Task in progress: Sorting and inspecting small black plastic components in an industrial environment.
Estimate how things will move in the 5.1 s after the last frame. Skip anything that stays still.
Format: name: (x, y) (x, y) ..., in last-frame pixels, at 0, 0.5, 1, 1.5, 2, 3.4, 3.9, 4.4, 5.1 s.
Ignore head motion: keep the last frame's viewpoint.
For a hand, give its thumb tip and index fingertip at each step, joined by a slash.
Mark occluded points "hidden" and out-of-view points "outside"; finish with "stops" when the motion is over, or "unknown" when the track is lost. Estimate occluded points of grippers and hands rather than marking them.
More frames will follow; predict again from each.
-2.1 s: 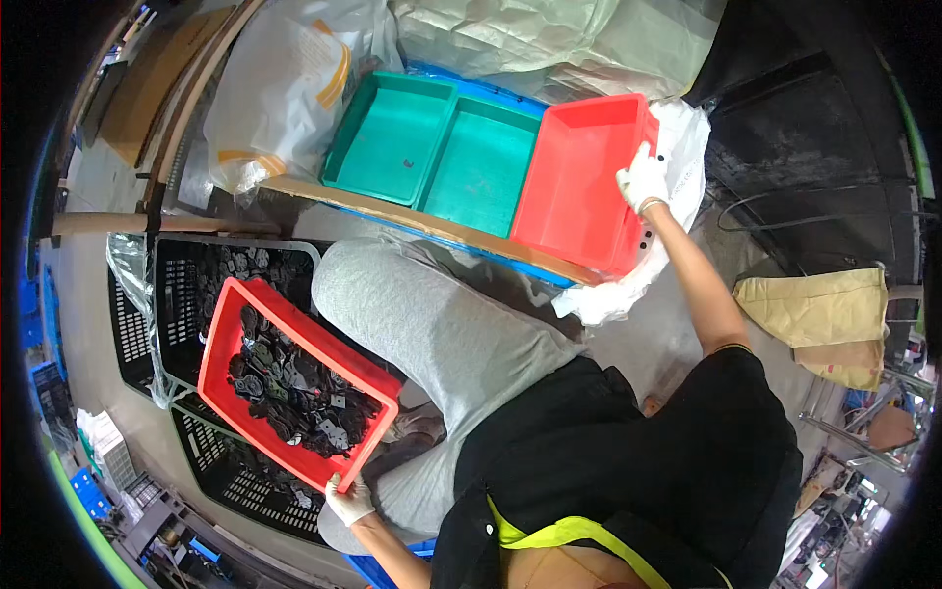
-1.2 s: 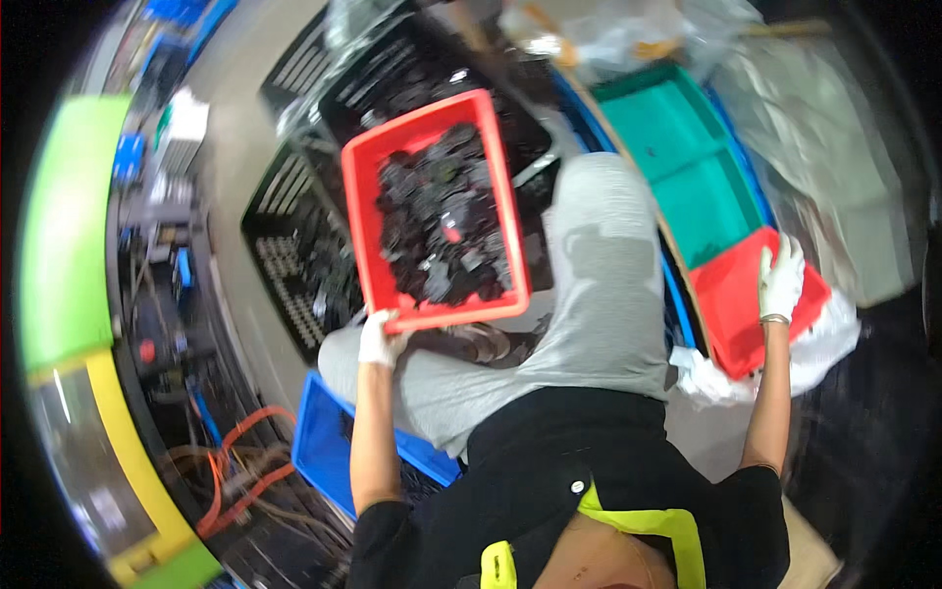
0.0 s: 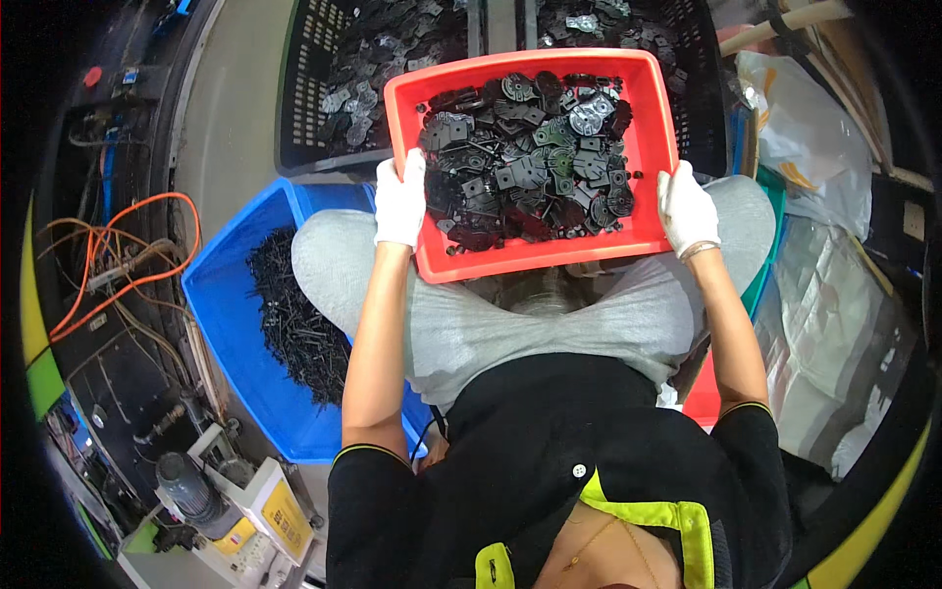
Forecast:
black plastic sprue: hidden hidden (527, 132) (489, 206) (326, 274) hidden hidden hidden hidden
stack of black plastic plates: hidden hidden hidden hidden hidden hidden (547, 89) (523, 168) (512, 176)
left hand: (415, 153)/(400, 164) (407, 164)/(403, 166) (472, 235)/(471, 212) (485, 211)/(492, 188) (284, 293)/(295, 262) (533, 236)/(525, 204) (289, 349)/(272, 320) (509, 174)/(512, 145) (456, 146)/(513, 144)
right hand: (658, 175)/(673, 175) (476, 151)/(479, 148) (541, 136)/(543, 136) (519, 235)/(523, 214) (554, 191)/(553, 165) (551, 234)/(548, 224) (539, 100)/(562, 81) (534, 192)/(533, 192) (595, 117)/(594, 108)

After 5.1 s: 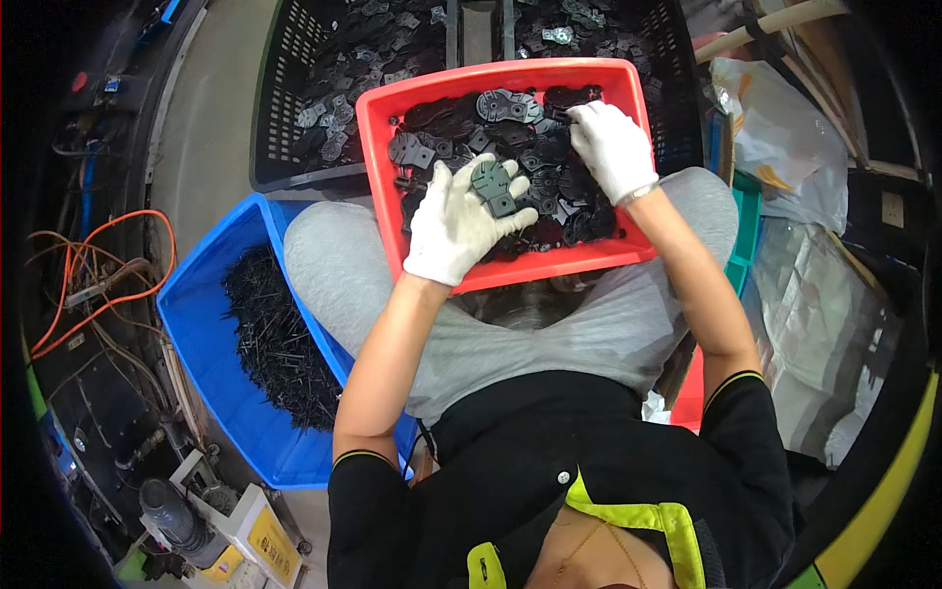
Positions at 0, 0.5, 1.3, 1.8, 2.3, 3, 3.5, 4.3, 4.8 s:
stack of black plastic plates: (493, 187) (495, 211) (501, 200) (479, 200) (481, 196) (476, 205) stops
black plastic plate: hidden hidden hidden (518, 143) (522, 165) (508, 198) (506, 198) hidden hidden
black plastic plate: hidden hidden hidden hidden hidden hidden hidden (562, 102) (536, 143)
left hand: (435, 156)/(493, 154) (462, 172)/(500, 162) (469, 190)/(485, 174) (480, 195)/(476, 171) (473, 188)/(479, 165) (478, 215)/(473, 153) (486, 215)/(489, 157) (432, 185)/(492, 164) (451, 185)/(490, 164)
right hand: (576, 125)/(575, 117) (533, 150)/(527, 132) (514, 226)/(523, 200) (521, 156)/(529, 135) (536, 192)/(548, 170) (508, 213)/(524, 194) (515, 210)/(523, 181) (582, 105)/(581, 97) (549, 168)/(533, 158)

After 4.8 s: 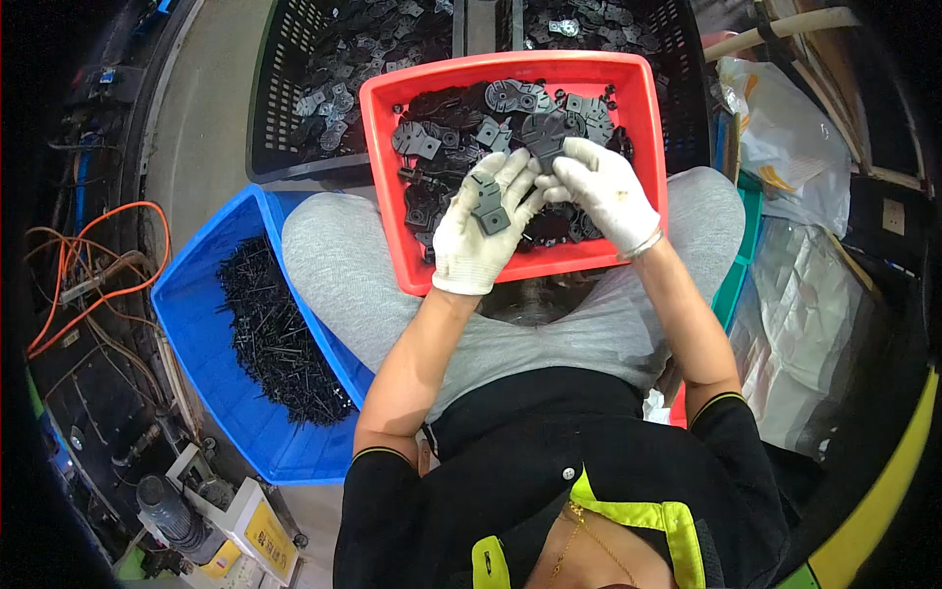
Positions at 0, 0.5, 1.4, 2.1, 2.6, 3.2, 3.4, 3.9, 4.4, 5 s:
black plastic plate: (546, 137) (526, 170) (504, 178) (503, 180) hidden hidden hidden hidden hidden hidden
left hand: (459, 178)/(499, 157) (469, 178)/(498, 154) (474, 180)/(480, 153) (477, 186)/(481, 154) (459, 171)/(504, 158) (484, 194)/(498, 160) (467, 193)/(476, 163) (470, 193)/(475, 154) (468, 195)/(474, 157) (466, 193)/(466, 157)
right hand: (560, 163)/(543, 152) (545, 191)/(530, 185) (561, 135)/(550, 140) (545, 121)/(551, 111) (534, 145)/(518, 125) (561, 117)/(563, 108) (519, 149)/(512, 126) (571, 148)/(569, 137) (562, 139)/(565, 128) (538, 125)/(549, 116)

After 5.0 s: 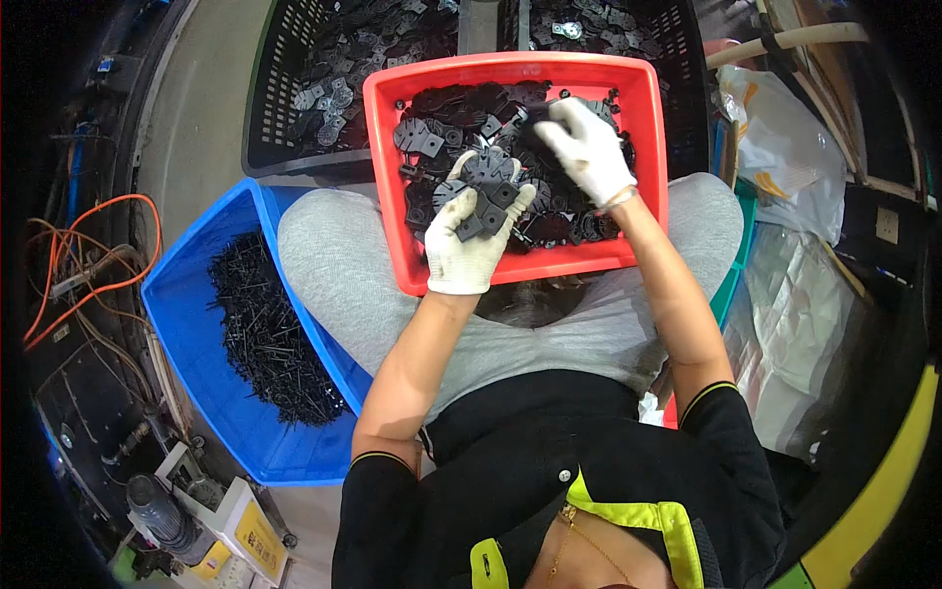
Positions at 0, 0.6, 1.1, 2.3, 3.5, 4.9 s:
stack of black plastic plates: (483, 194) (505, 200) (495, 199) (496, 211) (509, 204) (405, 169)
left hand: (469, 191)/(469, 156) (461, 182)/(501, 152) (486, 209)/(498, 157) (495, 231)/(510, 161) (537, 213)/(512, 168) (403, 154)/(397, 138)
right hand: (542, 126)/(553, 117) (555, 163)/(544, 140) (532, 167)/(544, 151) (532, 207)/(539, 155) (550, 213)/(535, 183) (563, 213)/(560, 191)

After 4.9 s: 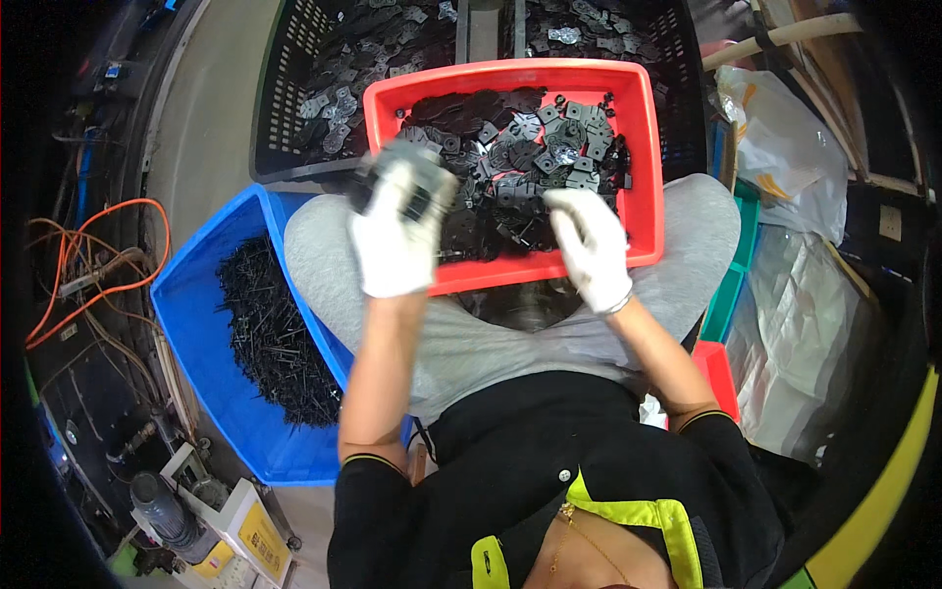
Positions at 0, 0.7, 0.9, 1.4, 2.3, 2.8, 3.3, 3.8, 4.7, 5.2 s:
stack of black plastic plates: hidden (556, 139) (540, 152) (455, 223) (512, 240) (496, 217) (494, 221) (484, 213) stops
left hand: (398, 163)/(392, 147) (420, 169)/(428, 150) (470, 204)/(487, 181) (447, 201)/(462, 180) (503, 222)/(527, 195) (468, 201)/(500, 177) (460, 203)/(488, 178) (451, 201)/(470, 174) (458, 203)/(468, 170) (472, 209)/(470, 176)
right hand: (556, 216)/(553, 195) (568, 165)/(557, 150) (569, 164)/(572, 148) (531, 207)/(537, 176) (545, 182)/(541, 166) (558, 144)/(559, 133) (517, 161)/(518, 143) (522, 162)/(530, 137) (511, 252)/(510, 230) (503, 250)/(491, 219)

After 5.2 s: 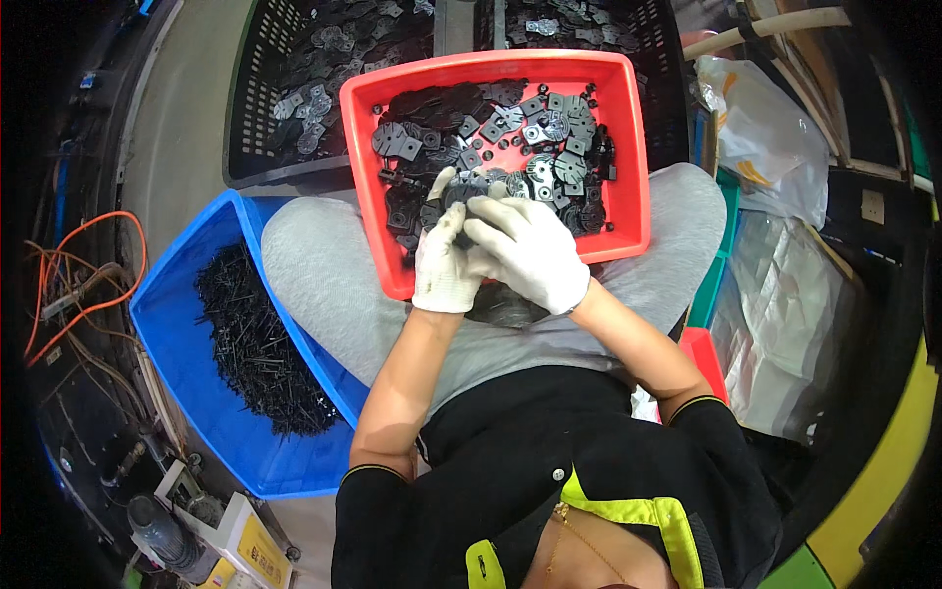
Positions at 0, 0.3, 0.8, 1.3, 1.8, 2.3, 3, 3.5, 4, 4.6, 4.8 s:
left hand: (457, 205)/(453, 171) (456, 204)/(453, 170) (449, 201)/(451, 168) (419, 196)/(455, 164) (443, 210)/(447, 168) (444, 208)/(449, 168) (450, 209)/(448, 169) (468, 224)/(462, 164) (463, 222)/(468, 161) stops
right hand: (491, 245)/(478, 215) (579, 169)/(574, 138) (586, 176)/(562, 164) (546, 212)/(560, 184) (539, 155)/(535, 134) (559, 154)/(566, 128) (479, 226)/(504, 191) (485, 231)/(517, 170) (497, 226)/(518, 165) (495, 222)/(514, 170) (494, 223)/(510, 171)

